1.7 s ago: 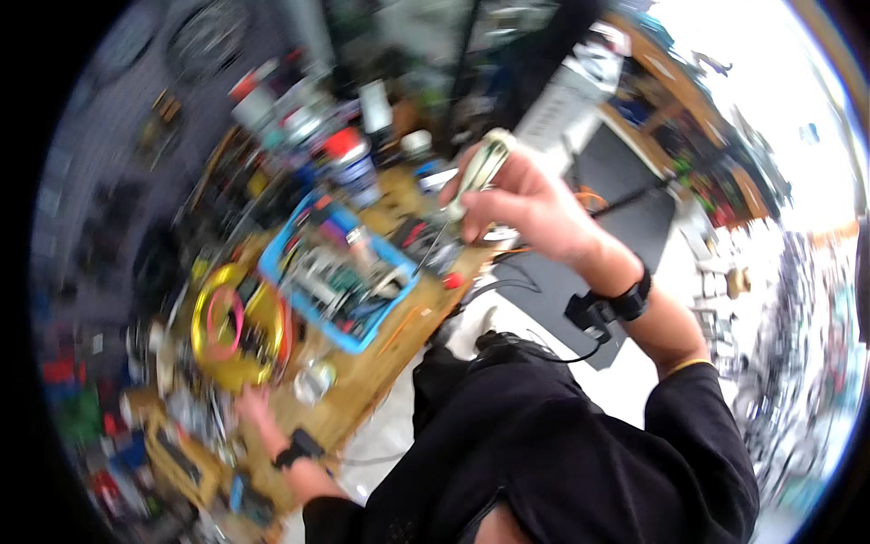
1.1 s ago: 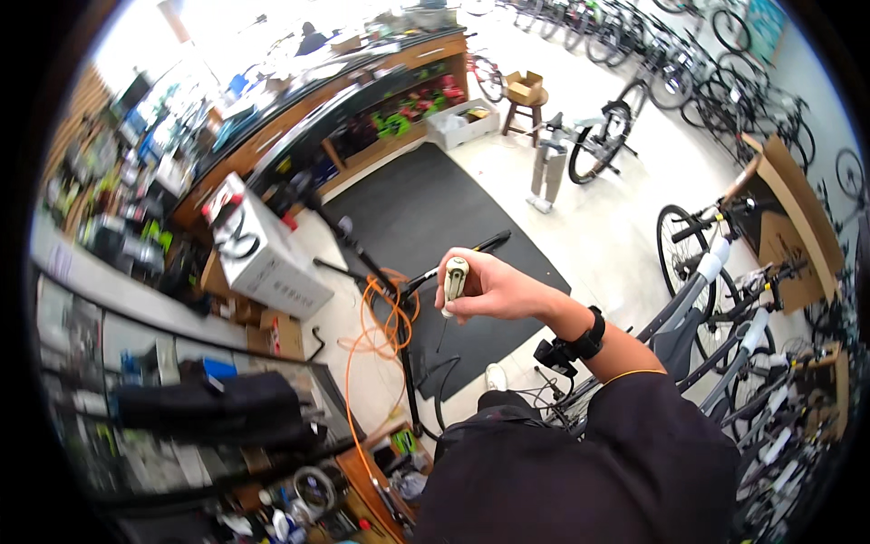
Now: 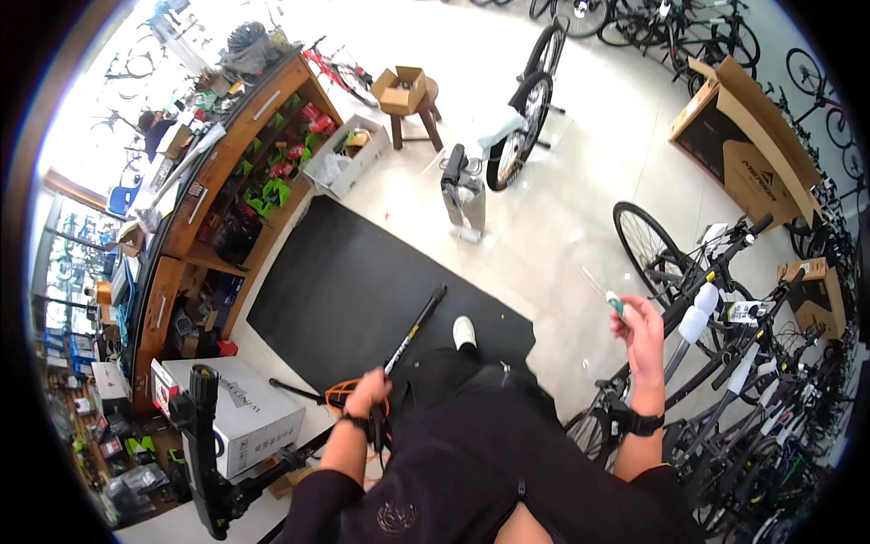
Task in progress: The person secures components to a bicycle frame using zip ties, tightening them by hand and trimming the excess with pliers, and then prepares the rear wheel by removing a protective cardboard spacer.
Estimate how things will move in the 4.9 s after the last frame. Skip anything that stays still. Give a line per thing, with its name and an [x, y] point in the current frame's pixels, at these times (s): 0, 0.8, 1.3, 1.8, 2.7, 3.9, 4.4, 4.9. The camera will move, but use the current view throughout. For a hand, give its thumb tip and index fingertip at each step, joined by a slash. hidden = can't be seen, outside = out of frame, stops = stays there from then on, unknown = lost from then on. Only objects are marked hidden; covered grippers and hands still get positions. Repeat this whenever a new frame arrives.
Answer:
green and white handled screwdriver: [610, 298] [543, 129] [467, 173] [414, 151] [426, 124] [442, 136] stops
long white zip tie: [432, 162] [432, 162] hidden hidden [458, 167] [485, 171] [449, 151] [444, 159]
white protective plastic wrap: [498, 126] [498, 126] [484, 134] [490, 128] [475, 137] stops
left hand: [390, 383]/[386, 379] [420, 141]/[425, 137] [454, 152]/[461, 157] [468, 144]/[473, 147] [471, 150]/[473, 154] [471, 152]/[474, 153] [468, 140]/[470, 148] [467, 148]/[468, 155]
right hand: [629, 309]/[622, 301] [550, 132]/[549, 135] [460, 172]/[467, 177] [406, 150]/[411, 159] [420, 121]/[421, 126] [438, 133]/[437, 137] stops

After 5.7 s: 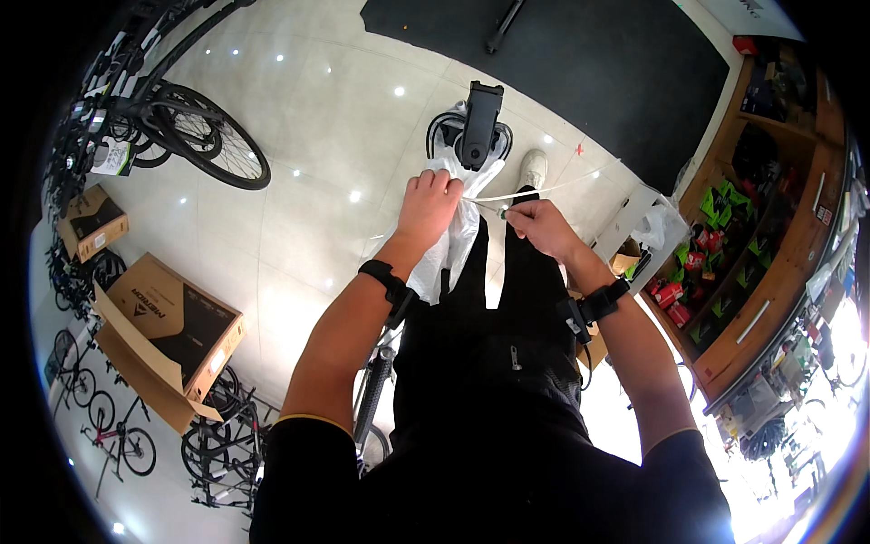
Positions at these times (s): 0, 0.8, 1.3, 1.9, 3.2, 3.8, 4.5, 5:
green and white handled screwdriver: [503, 214] [507, 209] [506, 207] [508, 211] [502, 213] [516, 226] [488, 207] [518, 199]
long white zip tie: [500, 197] [482, 194] [477, 197] [479, 198] [440, 210] [434, 211] [463, 214] [497, 194]
white protective plastic wrap: [451, 231] [449, 230] [448, 229] [454, 228] [455, 234] [455, 234] [455, 234] [384, 175]
left hand: [450, 199]/[452, 188] [452, 198]/[448, 192] [438, 193]/[436, 187] [443, 206]/[440, 200] [395, 207]/[401, 222] [375, 224]/[375, 235] [451, 248]/[434, 254] [313, 228]/[312, 254]
right hand: [509, 217]/[513, 229] [516, 211]/[525, 229] [515, 207]/[518, 223] [513, 213]/[520, 229] [509, 214]/[509, 221] [519, 230]/[517, 230] [474, 215]/[485, 197] [504, 205]/[510, 196]

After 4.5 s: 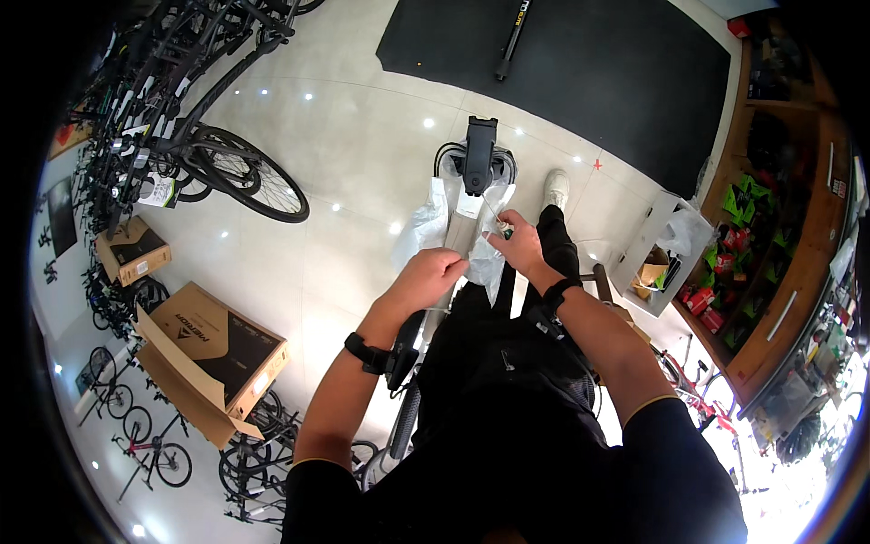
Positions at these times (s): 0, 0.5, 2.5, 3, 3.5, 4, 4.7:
green and white handled screwdriver: [503, 227] [532, 218] [718, 137] [699, 21] hidden [720, 73] [671, 191]
long white zip tie: [478, 234] [512, 215] [700, 105] [680, 16] hidden hidden hidden
white protective plastic wrap: [428, 231] [406, 204] [510, 163] stops
left hand: [466, 265]/[452, 271] [344, 250]/[345, 273] [477, 364]/[478, 368] [499, 322]/[496, 318] [540, 287]/[538, 285] [483, 333]/[486, 339] [466, 305]/[460, 304]
right hand: [491, 235]/[500, 218] [519, 224]/[525, 216] [700, 146]/[705, 153] [684, 23]/[693, 36] unknown

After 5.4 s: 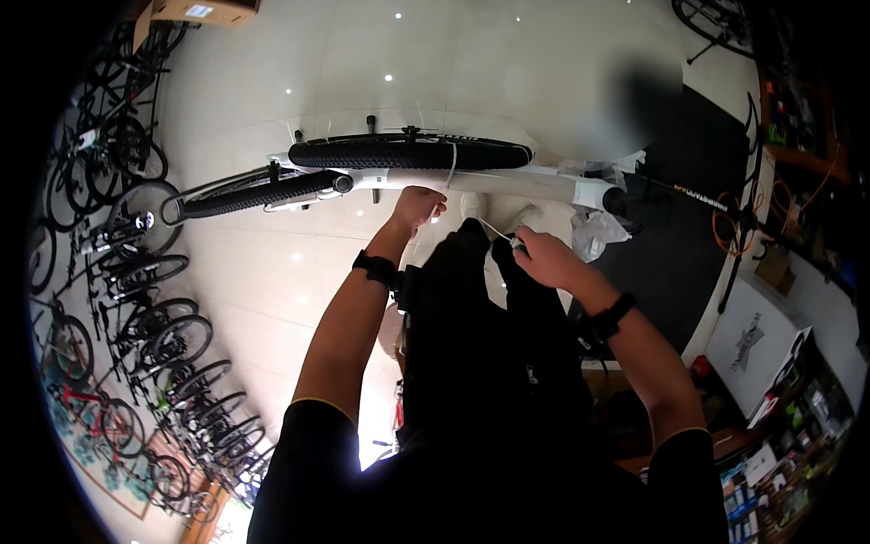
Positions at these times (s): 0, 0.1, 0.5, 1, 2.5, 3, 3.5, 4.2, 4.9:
green and white handled screwdriver: [515, 242] [508, 242] [497, 248] [435, 259] [429, 221] [426, 222] [430, 214] stops
long white zip tie: [450, 177] [449, 174] [453, 187] [455, 200] [448, 194] [449, 185] [449, 183] [449, 186] [448, 193]
left hand: [444, 197]/[446, 202] [443, 197]/[444, 203] [437, 208]/[439, 206] [442, 213]/[442, 184] [446, 180]/[443, 172] [446, 179]/[445, 166] [448, 176]/[447, 164] [448, 178]/[446, 166] [452, 182]/[457, 177]
right hand: [517, 253]/[524, 243] [510, 252]/[517, 243] [491, 248]/[495, 248] [430, 263]/[430, 264] [426, 226]/[427, 218] [422, 229]/[424, 220] [425, 220]/[428, 212] [426, 217]/[425, 209] [432, 217]/[433, 207]

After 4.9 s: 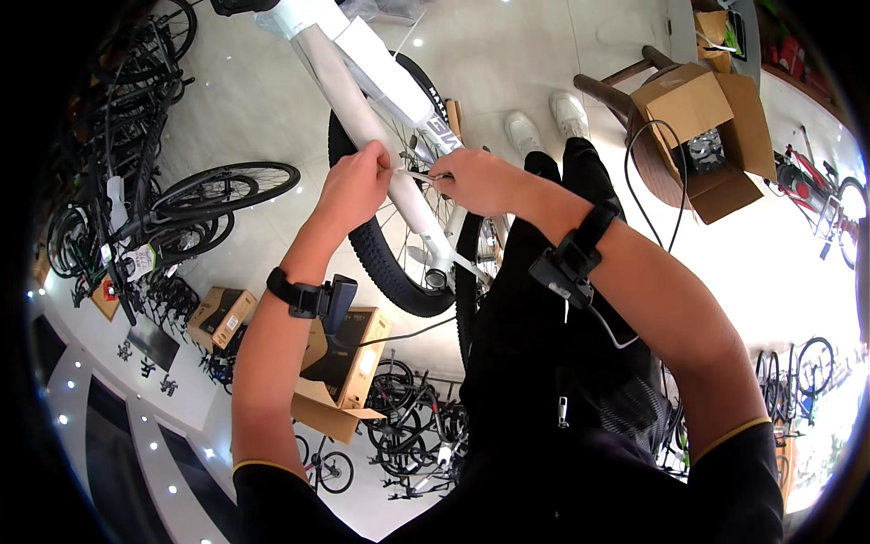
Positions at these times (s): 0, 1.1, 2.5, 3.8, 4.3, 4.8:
green and white handled screwdriver: [435, 177] [422, 234] hidden hidden hidden hidden
long white zip tie: [401, 171] [222, 404] hidden hidden hidden hidden
left hand: [387, 169]/[379, 166] [240, 382]/[249, 378] unknown
right hand: [438, 184]/[435, 178] [430, 247]/[424, 218] unknown

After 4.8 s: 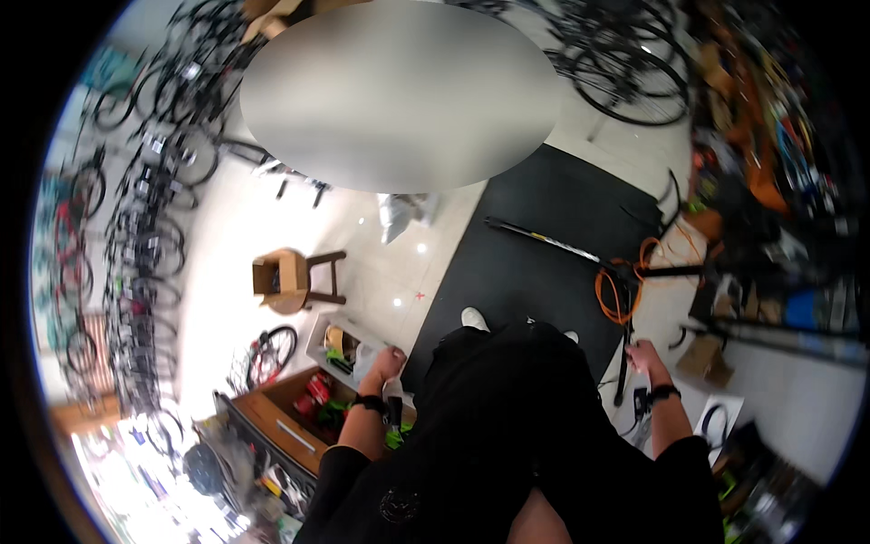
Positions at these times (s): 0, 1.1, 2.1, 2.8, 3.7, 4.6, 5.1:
green and white handled screwdriver: [631, 345] [469, 143] [495, 110] [528, 78] [527, 63] [400, 36] [306, 58]
left hand: [405, 354]/[403, 354] [341, 277]/[342, 279] [327, 201]/[327, 204] outside outside [257, 86]/[261, 85] [282, 113]/[286, 112]
right hand: [627, 345]/[630, 352] [464, 148]/[469, 151] [492, 113]/[497, 116] [530, 78]/[534, 81] [525, 63]/[528, 67] [397, 39]/[402, 40] [306, 60]/[309, 61]

